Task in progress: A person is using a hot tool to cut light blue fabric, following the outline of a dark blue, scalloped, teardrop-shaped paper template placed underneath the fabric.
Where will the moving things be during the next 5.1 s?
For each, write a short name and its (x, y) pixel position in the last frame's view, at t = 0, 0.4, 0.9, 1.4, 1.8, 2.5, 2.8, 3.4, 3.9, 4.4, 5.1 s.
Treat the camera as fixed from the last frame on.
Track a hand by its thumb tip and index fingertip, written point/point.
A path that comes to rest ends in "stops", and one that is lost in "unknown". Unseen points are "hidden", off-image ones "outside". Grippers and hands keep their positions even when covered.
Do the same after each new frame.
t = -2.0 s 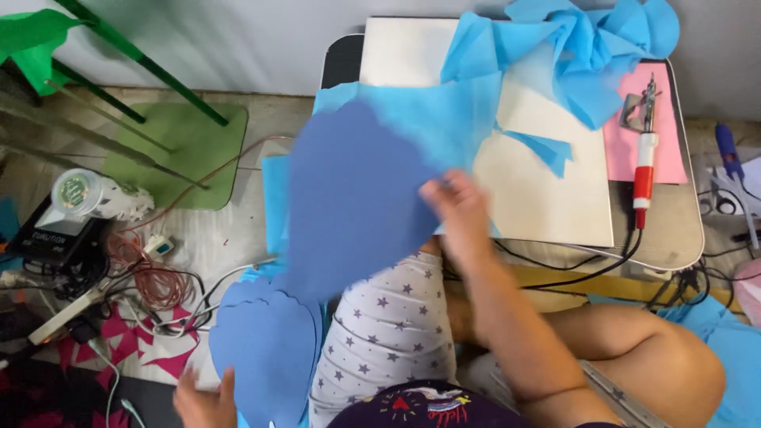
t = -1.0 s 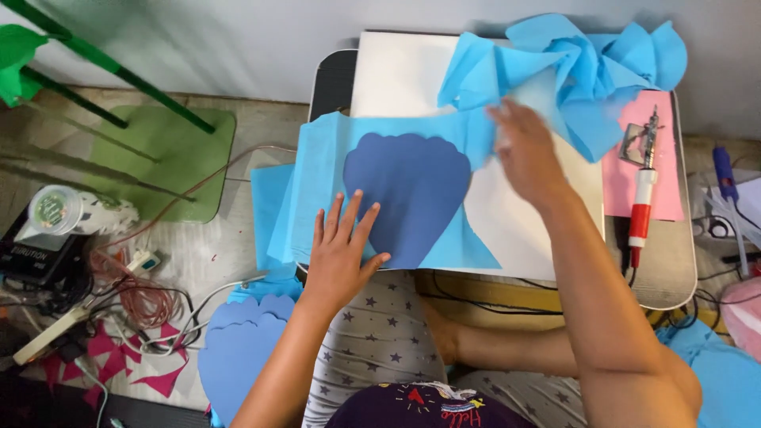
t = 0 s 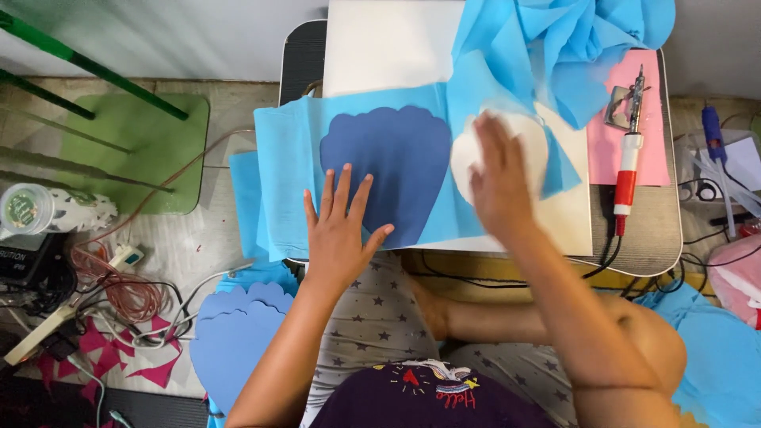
dark blue scalloped paper template: (386, 170) (390, 172) (388, 168) (403, 158) (399, 146) (415, 154) (418, 154) (425, 154) (417, 144) (429, 158) (428, 152)
light blue fabric sheet: (312, 169) (312, 171) (308, 179) (324, 161) (322, 156) (329, 172) (330, 171) (334, 158) stops
left hand: (393, 225)/(368, 177) (399, 226)/(373, 179) (403, 230)/(381, 192) (394, 206)/(398, 169) (411, 212)/(397, 173) (427, 224)/(408, 184) (427, 223)/(426, 196) (431, 228)/(416, 169) (429, 229)/(396, 154) (426, 213)/(423, 177) (435, 211)/(423, 167)
right hand: (475, 164)/(483, 121) (454, 201)/(461, 162) (461, 199)/(466, 164) (472, 201)/(473, 167) (455, 178)/(477, 132) (492, 174)/(528, 119) (509, 170)/(542, 120) (504, 185)/(511, 130) (438, 223)/(448, 187) (495, 207)/(495, 189) (497, 210)/(492, 199)

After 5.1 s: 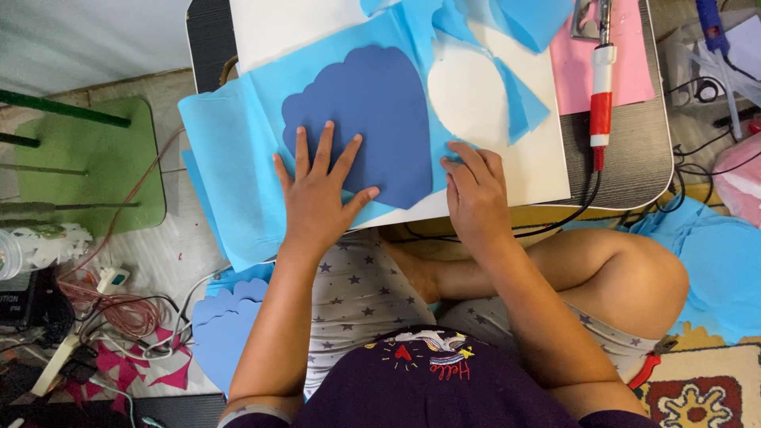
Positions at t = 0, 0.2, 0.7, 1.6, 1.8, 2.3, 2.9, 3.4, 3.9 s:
left hand: (381, 188)/(359, 139) (375, 185)/(362, 141) (359, 176)/(364, 145) (377, 185)/(365, 144) (382, 189)/(368, 144) (387, 195)/(368, 145) stops
right hand: (451, 171)/(443, 161) (451, 171)/(444, 161) (451, 171)/(445, 163) (454, 171)/(446, 163) (453, 171)/(446, 162) (454, 171)/(447, 162) (454, 171)/(448, 163) (439, 176)/(436, 176) (442, 175)/(436, 177)

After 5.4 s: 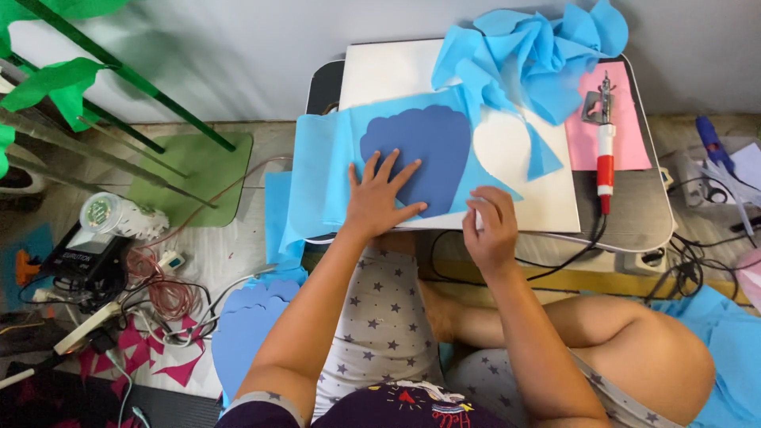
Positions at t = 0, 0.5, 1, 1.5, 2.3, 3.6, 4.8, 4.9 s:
dark blue scalloped paper template: (419, 155) (419, 154) (415, 158) (413, 161) (403, 164) (421, 152) (423, 132) (422, 133)
black power cord: (541, 273) (507, 283) (538, 268) (542, 269) (568, 222) stops
left hand: (426, 206)/(418, 162) (427, 205)/(410, 164) (426, 207)/(408, 167) (424, 209)/(405, 169) (418, 209)/(401, 168) (431, 199)/(414, 160) (435, 191)/(448, 148) (434, 192)/(448, 149)
right hand: (475, 206)/(471, 209) (467, 285)/(464, 277) (499, 270)/(503, 276) (493, 263)/(497, 248) (628, 352)/(633, 346) (529, 220)/(523, 215) (480, 175)/(476, 174) (480, 175)/(476, 173)

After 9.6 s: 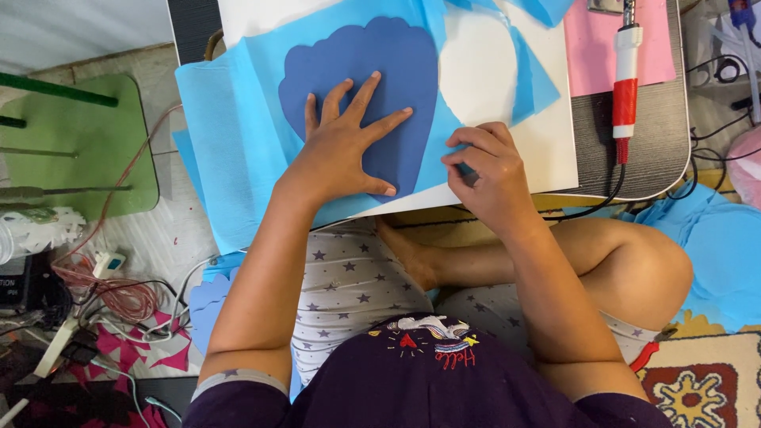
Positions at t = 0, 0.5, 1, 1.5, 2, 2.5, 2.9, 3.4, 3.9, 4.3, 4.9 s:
dark blue scalloped paper template: (361, 100) (362, 101) (361, 105) (359, 107) (357, 110) (355, 110) (353, 111) stops
red and white soldering iron: (625, 64) (625, 64) (625, 64) (625, 64) (625, 64) (625, 64) (625, 64) (625, 64) (626, 63) (672, 95) (508, 133)
black power cord: (568, 216) (568, 216) (568, 216) (568, 216) (568, 216) (568, 216) (568, 216) (568, 216) (568, 216) (592, 273) (518, 287)
left hand: (393, 197)/(411, 113) (392, 199)/(411, 113) (395, 201)/(415, 100) (386, 200)/(411, 105) (392, 203)/(415, 102) (390, 202)/(413, 103) (387, 196)/(410, 102) (402, 179)/(416, 88) (401, 170)/(421, 78) (405, 176)/(423, 72) (395, 172)/(416, 80)
right hand: (452, 157)/(446, 162) (452, 159)/(446, 165) (455, 161)/(451, 160) (446, 145)/(442, 139) (446, 147)/(440, 142) (444, 147)/(439, 142) (402, 152)/(410, 103) (653, 56)/(638, 50) (640, 74)/(619, 70) (653, 112)/(685, 104) (510, 147)/(525, 133)

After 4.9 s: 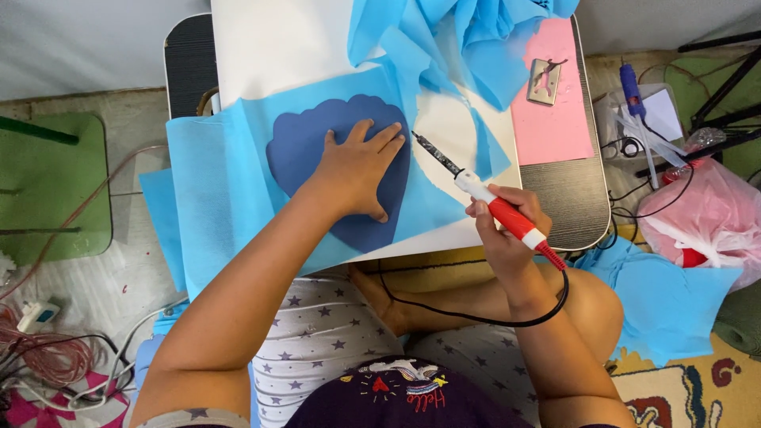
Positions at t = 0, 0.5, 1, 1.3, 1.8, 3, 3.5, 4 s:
red and white soldering iron: (478, 190) (469, 191) (452, 211) (444, 219) (440, 228) (429, 253) (424, 264) (442, 267)
black power cord: (499, 322) (489, 326) (466, 348) (454, 353) (445, 356) (421, 368) (416, 372) (420, 380)
left hand: (381, 221)/(400, 143) (380, 219)/(400, 141) (381, 219)/(400, 142) (381, 220)/(399, 142) (380, 220)/(399, 144) (383, 231)/(400, 146) (383, 235)/(399, 146) (381, 236)/(398, 167)
right hand: (480, 202)/(492, 191) (471, 203)/(484, 193) (448, 223)/(461, 216) (439, 230)/(451, 223) (433, 242)/(449, 235) (419, 267)/(434, 261) (415, 277)/(429, 272) (431, 281)/(449, 274)

